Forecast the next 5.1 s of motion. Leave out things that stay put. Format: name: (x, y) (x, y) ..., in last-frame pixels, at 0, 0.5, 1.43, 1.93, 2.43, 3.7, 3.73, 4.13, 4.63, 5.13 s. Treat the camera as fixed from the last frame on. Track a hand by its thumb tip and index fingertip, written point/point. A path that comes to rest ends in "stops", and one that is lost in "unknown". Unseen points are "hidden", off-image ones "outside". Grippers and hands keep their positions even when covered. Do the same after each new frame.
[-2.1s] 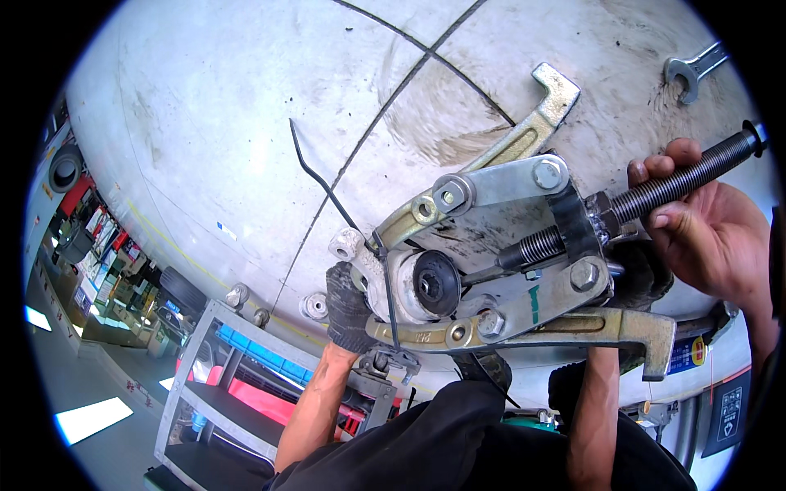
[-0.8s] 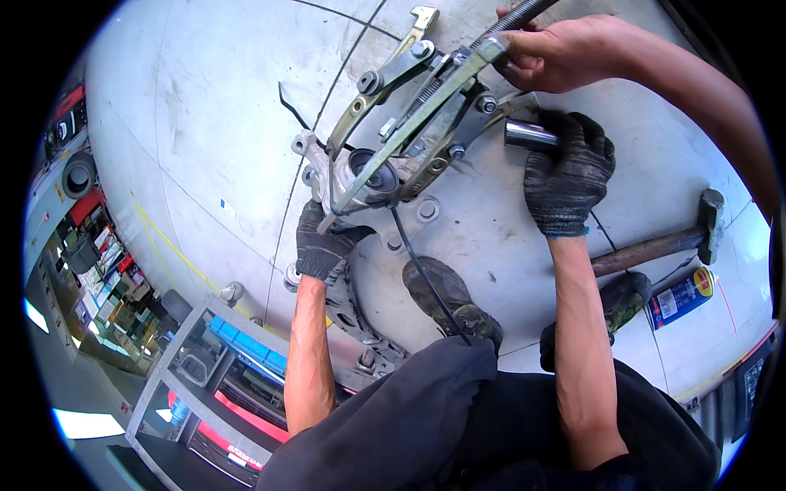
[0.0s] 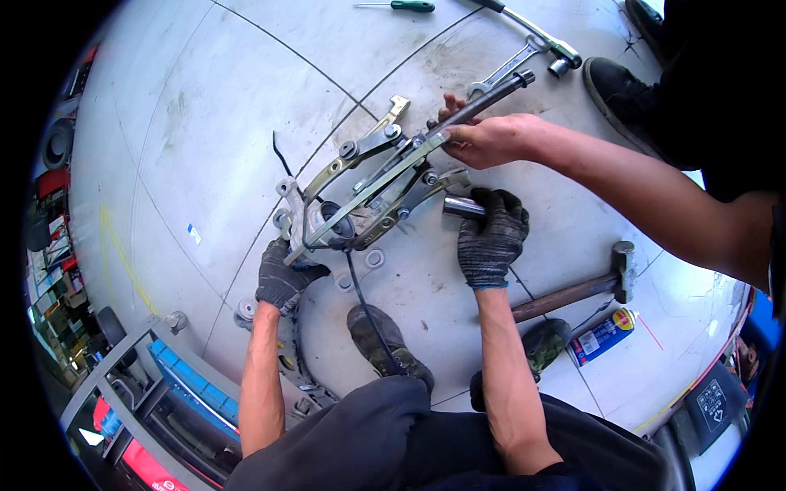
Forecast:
three-jaw gear puller: (399, 166) (402, 164) (395, 168) (383, 177) (385, 170) (390, 169) (375, 172) (374, 172) (374, 172) (362, 160)
gray control arm with bushing housing: (322, 227) (327, 221) (326, 220) (325, 223) (325, 222) (323, 218) (312, 223) (313, 223) (313, 223) (307, 216)
chrome deep socket: (464, 207) (464, 215) (446, 233) (474, 301) (474, 301) (474, 301) (474, 301) (474, 301) (474, 301) hidden
long black zip tie: (305, 223) (309, 222) (312, 217) (308, 220) (302, 224) (301, 221) (289, 229) (299, 226) (292, 237) (292, 237)
left hand: (325, 269)/(305, 245) (327, 264)/(306, 241) (333, 261)/(311, 237) (327, 265)/(302, 239) (325, 258)/(298, 234) (318, 268)/(293, 244) (318, 269)/(293, 246) (299, 273)/(273, 253) (306, 275)/(302, 264) (327, 220)/(295, 184)
right hand: (478, 216)/(478, 192) (481, 223)/(479, 199) (474, 235)/(459, 215) (368, 267)/(386, 251) (343, 255)/(352, 253) (332, 276)/(336, 276) (326, 279)/(330, 279) (304, 327)/(315, 326) (343, 333)/(349, 318) (482, 305)/(476, 278)

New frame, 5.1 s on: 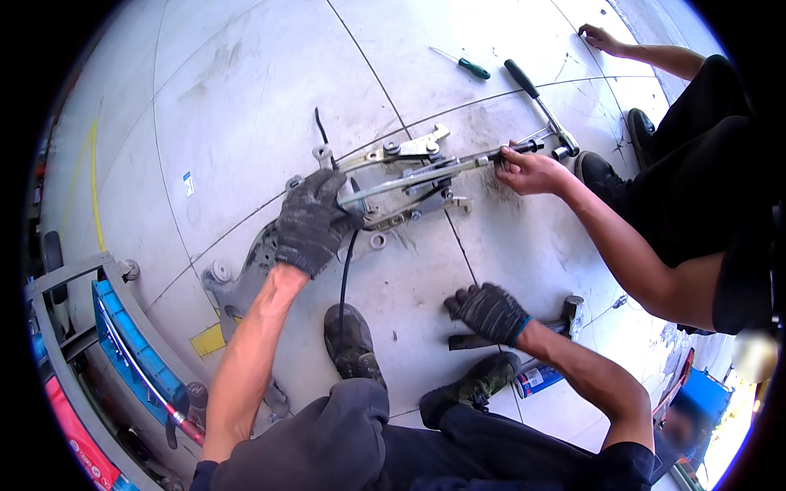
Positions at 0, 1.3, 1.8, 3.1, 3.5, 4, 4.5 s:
three-jaw gear puller: (424, 176) (425, 249) stops
gray control arm with bushing housing: (344, 206) (374, 257) stops
long black zip tie: (356, 221) (389, 241) (381, 248) (384, 247) (384, 242) stops
green-handled screwdriver: (463, 63) (472, 88) (431, 240) (409, 230) (441, 214) (408, 221) (405, 223)
left hand: (353, 217)/(342, 175) (405, 215)/(400, 211) (405, 220)/(402, 215) (389, 217)/(393, 220) (401, 230)/(400, 217) (407, 216)/(393, 217) (406, 218)/(393, 219)
right hand: (458, 329)/(457, 305) (497, 99)/(491, 93) (446, 255)/(439, 236) (442, 253)/(428, 234) (449, 232)/(445, 219) (435, 238)/(423, 224) (432, 239)/(416, 221)

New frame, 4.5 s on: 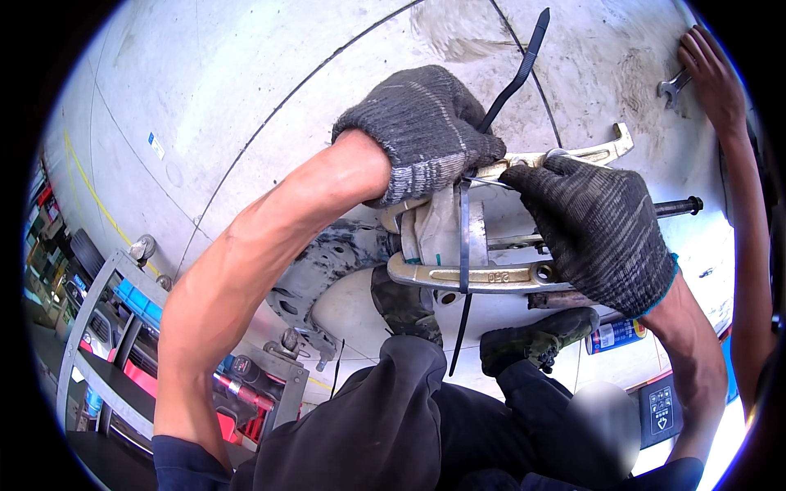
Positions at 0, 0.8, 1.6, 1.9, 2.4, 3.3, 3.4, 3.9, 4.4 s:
long black zip tie: (464, 231) (461, 230) (461, 243) (472, 250) (472, 266) (478, 235) (470, 237) stops
green-handled screwdriver: (501, 184) (495, 177) hidden hidden hidden (571, 169) (560, 175) (504, 176) (493, 180)
left hand: (496, 151)/(469, 143) (495, 146)/(466, 133) (504, 127)/(472, 123) (517, 123)/(488, 106) (543, 124)/(503, 103) (492, 172)/(488, 141) (493, 165)/(483, 141) (497, 148)/(476, 145) (483, 147)/(478, 134)
right hand: (542, 203)/(517, 167) (539, 179)/(520, 170) (471, 197)/(494, 185) (470, 218)/(481, 182) (455, 222)/(491, 203) (562, 216)/(540, 180) (573, 206)/(564, 166) (529, 196)/(512, 174) (540, 192)/(530, 176)

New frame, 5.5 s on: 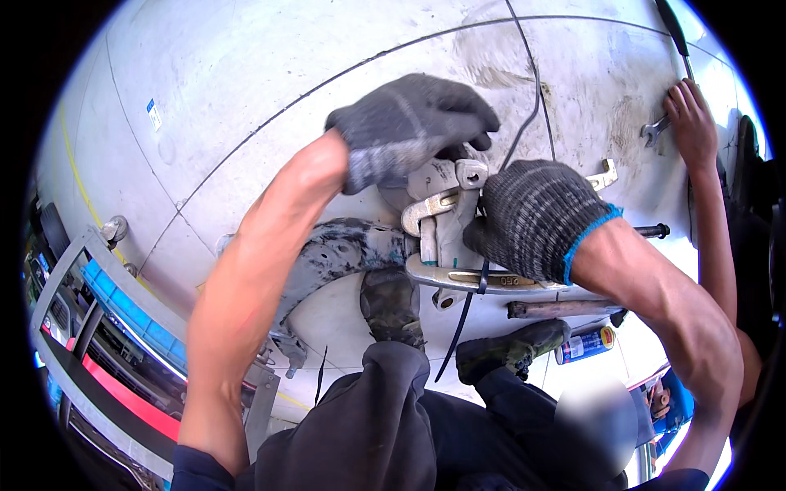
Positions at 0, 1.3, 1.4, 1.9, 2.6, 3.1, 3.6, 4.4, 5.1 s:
long black zip tie: (485, 270) (521, 245) (518, 245) (516, 243) (517, 243) (510, 241) (511, 244) (496, 343) (492, 345)
green-handled screwdriver: hidden (581, 227) (576, 223) (558, 208) (558, 205) (551, 205) (549, 206) hidden hidden
left hand: (466, 150)/(483, 135) (526, 205)/(530, 187) (522, 204)/(528, 187) (524, 201)/(529, 188) (519, 203)/(523, 185) (518, 200)/(535, 164) (519, 193)/(557, 171) (580, 265)/(638, 261) (561, 311)/(574, 291)
right hand: (532, 185)/(549, 186) (584, 238)/(570, 216) (587, 237)/(570, 210) (580, 224)/(563, 193) (581, 237)/(560, 201) (575, 227)/(553, 204) (644, 143)/(641, 134) (686, 184)/(685, 172) (575, 352)/(605, 306)

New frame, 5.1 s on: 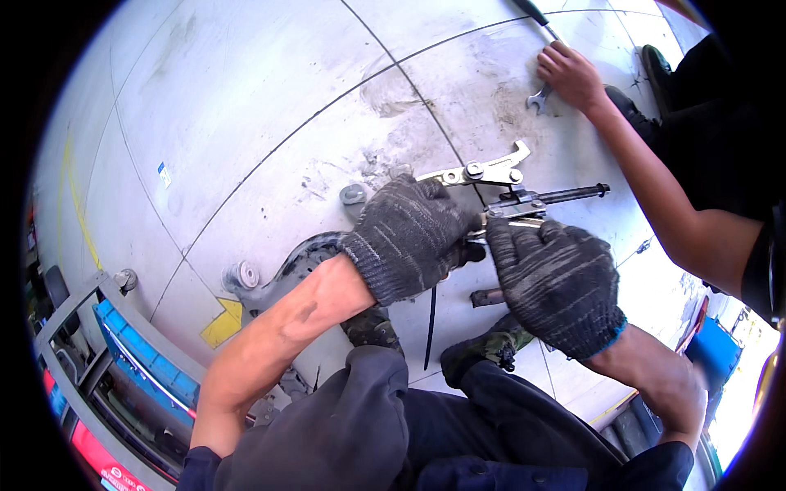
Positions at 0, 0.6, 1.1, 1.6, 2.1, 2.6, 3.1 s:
three-jaw gear puller: (510, 200) (510, 200) (498, 202) (537, 193) (511, 192) (519, 187) (538, 150)
long black zip tie: (432, 307) (439, 296) (441, 218) (565, 317) (591, 330) (555, 342) (555, 342)
left hand: (465, 247)/(469, 227) (450, 147)/(448, 120) (393, 214)/(384, 191) (462, 156)/(468, 116) (490, 244)/(478, 187) (527, 199)/(521, 170) (559, 152)/(547, 128)
right hand: (505, 286)/(505, 231) (553, 223)/(543, 175) (448, 271)/(448, 257) (590, 361)/(589, 359) (599, 352)/(608, 336) (556, 240)/(569, 216) (523, 197)/(519, 183)

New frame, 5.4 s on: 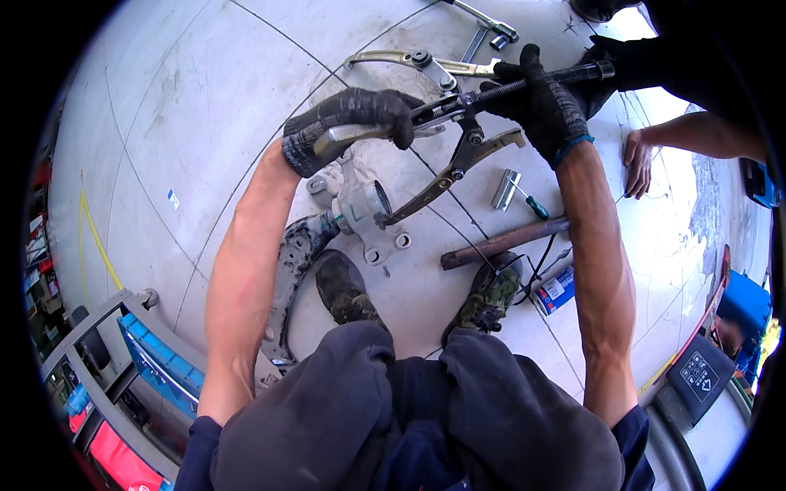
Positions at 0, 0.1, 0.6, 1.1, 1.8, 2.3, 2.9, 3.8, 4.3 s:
three-jaw gear puller: (454, 110) (455, 116) (443, 126) (456, 129) (443, 121) (444, 118) (441, 91) (425, 108) (426, 107)
left hand: (398, 126)/(404, 138) (401, 158)/(410, 153) (370, 163)/(368, 134) (396, 165)/(402, 146) (397, 121)/(392, 97) (429, 141)/(417, 106) (406, 92)/(417, 63) (381, 107)/(395, 82) (382, 111)/(392, 85)
right hand: (527, 47)/(493, 72) (525, 49)/(491, 77) (494, 42)/(477, 79) (506, 66)/(488, 92) (487, 72)/(469, 91) (495, 99)/(488, 104) (497, 92)/(480, 72) (474, 117)/(477, 99) (472, 104)/(468, 88)

